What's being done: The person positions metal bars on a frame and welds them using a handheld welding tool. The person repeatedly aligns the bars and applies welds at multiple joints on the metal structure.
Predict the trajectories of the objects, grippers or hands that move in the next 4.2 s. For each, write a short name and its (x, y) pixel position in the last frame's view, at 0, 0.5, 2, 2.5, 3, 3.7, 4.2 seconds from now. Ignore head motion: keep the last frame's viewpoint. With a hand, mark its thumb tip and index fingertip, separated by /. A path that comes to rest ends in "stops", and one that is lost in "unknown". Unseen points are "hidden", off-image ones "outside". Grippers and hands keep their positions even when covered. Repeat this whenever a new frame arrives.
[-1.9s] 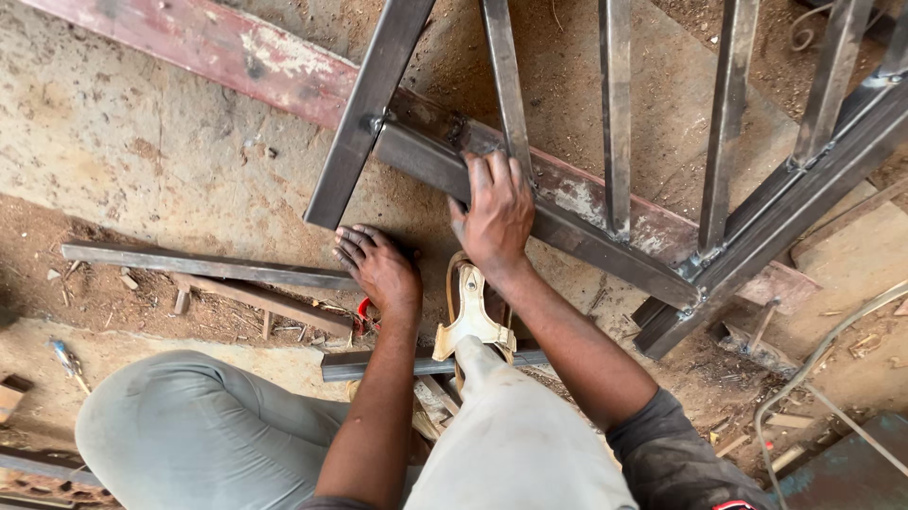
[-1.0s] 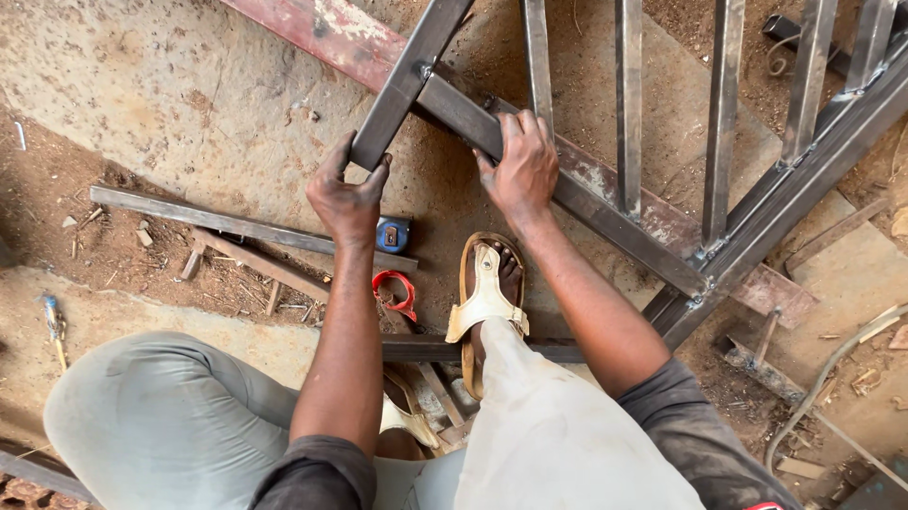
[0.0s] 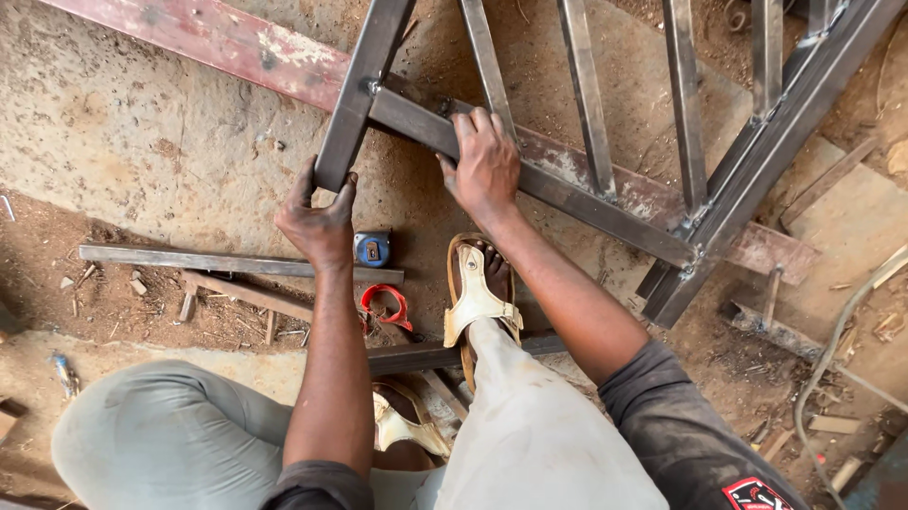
welded steel frame with diagonal bars: (596, 99) (585, 95) (550, 52) (557, 50) (571, 33) stops
left hand: (344, 175)/(311, 157) (346, 178)/(310, 160) (316, 173)/(272, 174) (327, 181)/(294, 175) (331, 174)/(288, 182) (332, 176)/(295, 167) (327, 176)/(288, 168)
right hand: (441, 161)/(462, 118) (423, 154)/(401, 108) outside/(902, 192) unknown

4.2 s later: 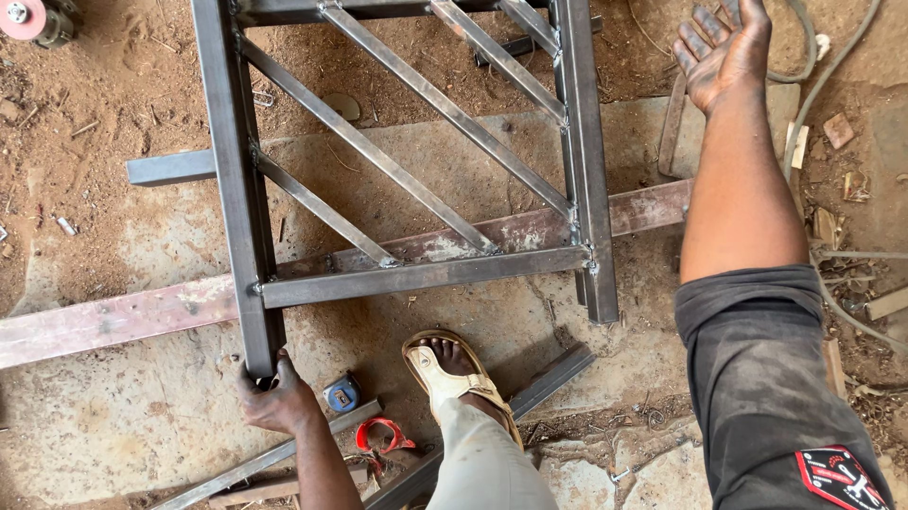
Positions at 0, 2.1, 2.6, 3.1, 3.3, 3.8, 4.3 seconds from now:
welded steel frame with diagonal bars: (404, 153) (399, 146) (394, 160) (350, 221) (342, 227) (354, 218) (340, 224)
welding electrode holder: hidden hidden hidden hidden (573, 193) (550, 175) (407, 318)

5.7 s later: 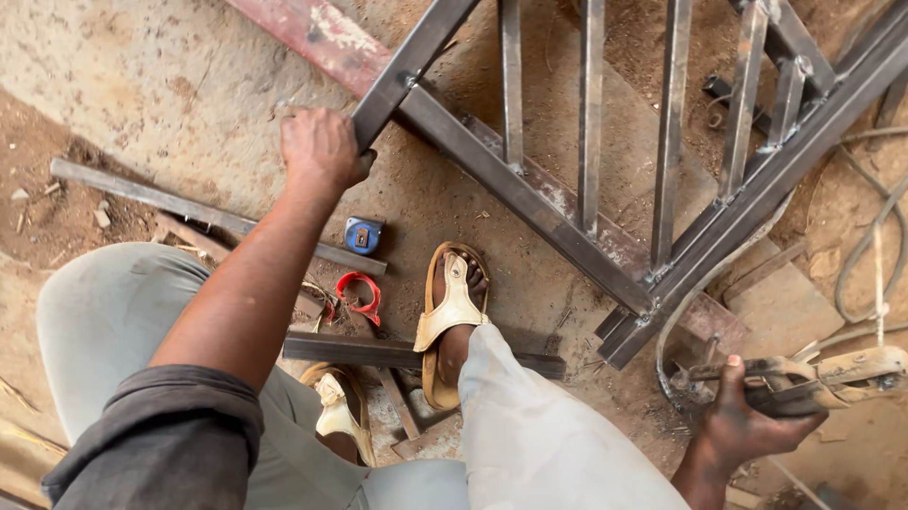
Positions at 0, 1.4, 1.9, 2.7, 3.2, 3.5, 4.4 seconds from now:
welded steel frame with diagonal bars: (631, 120) (546, 126) (502, 123) (655, 39) (696, 33) (694, 25) outside
welding electrode holder: (794, 385) hidden hidden (733, 326) stops
left hand: (370, 161)/(333, 143) (373, 183)/(337, 158) (378, 200)/(364, 188) (364, 177)/(328, 135) (357, 155)/(335, 156) (358, 156)/(336, 160) (366, 156)/(344, 153)
right hand: (735, 358)/(806, 372) (448, 196)/(450, 153) (363, 148)/(333, 132) (358, 149)/(337, 128) (347, 135)/(346, 133) stops

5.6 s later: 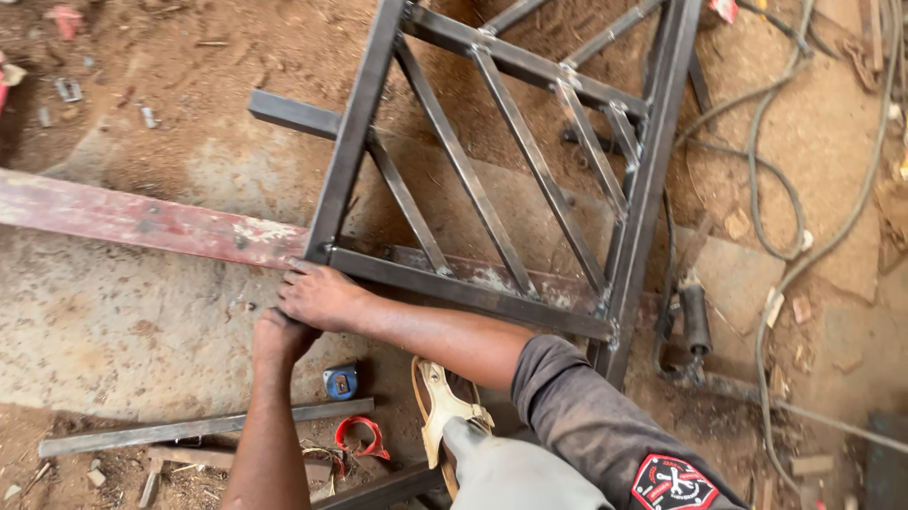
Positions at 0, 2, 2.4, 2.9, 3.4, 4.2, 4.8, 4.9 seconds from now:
left hand: (320, 320)/(304, 320) (246, 464)/(182, 438) outside unknown
right hand: (293, 308)/(284, 303) outside outside unknown

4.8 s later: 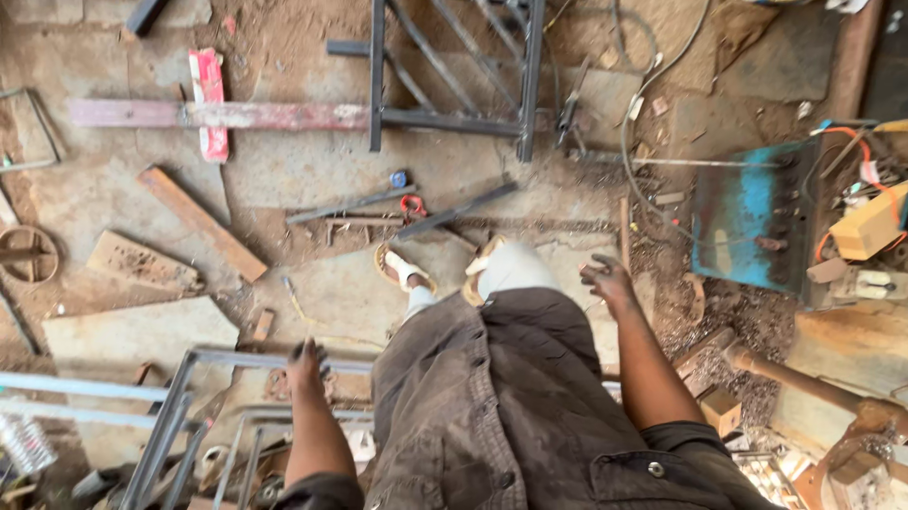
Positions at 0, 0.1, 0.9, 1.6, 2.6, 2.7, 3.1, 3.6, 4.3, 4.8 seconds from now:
left hand: (311, 330)/(312, 330) (305, 318)/(307, 318) (326, 319)/(327, 323) (357, 250)/(356, 261) (294, 237)/(294, 242) (301, 243)/(301, 248) (347, 264)/(346, 270) (391, 289)/(386, 300) (431, 340)/(432, 342) (432, 361)/(431, 368)
right hand: (580, 266)/(590, 254) (577, 270)/(588, 260) (530, 186)/(536, 179) (544, 109)/(548, 105) (506, 161)/(514, 156) (507, 160)/(515, 153) (509, 138)/(515, 130) (533, 125)/(536, 111) (549, 205)/(551, 185) (547, 212)/(547, 192)

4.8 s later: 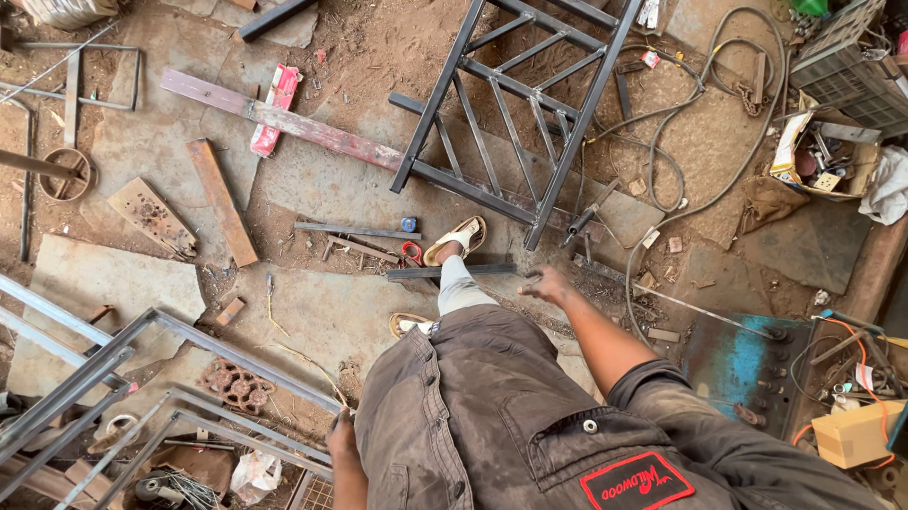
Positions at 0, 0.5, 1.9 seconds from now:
left hand: (347, 394)/(346, 403) (361, 388)/(363, 389) (343, 377)/(338, 385)
right hand: (514, 293)/(522, 275) (520, 294)/(525, 275) (546, 238)/(552, 227)

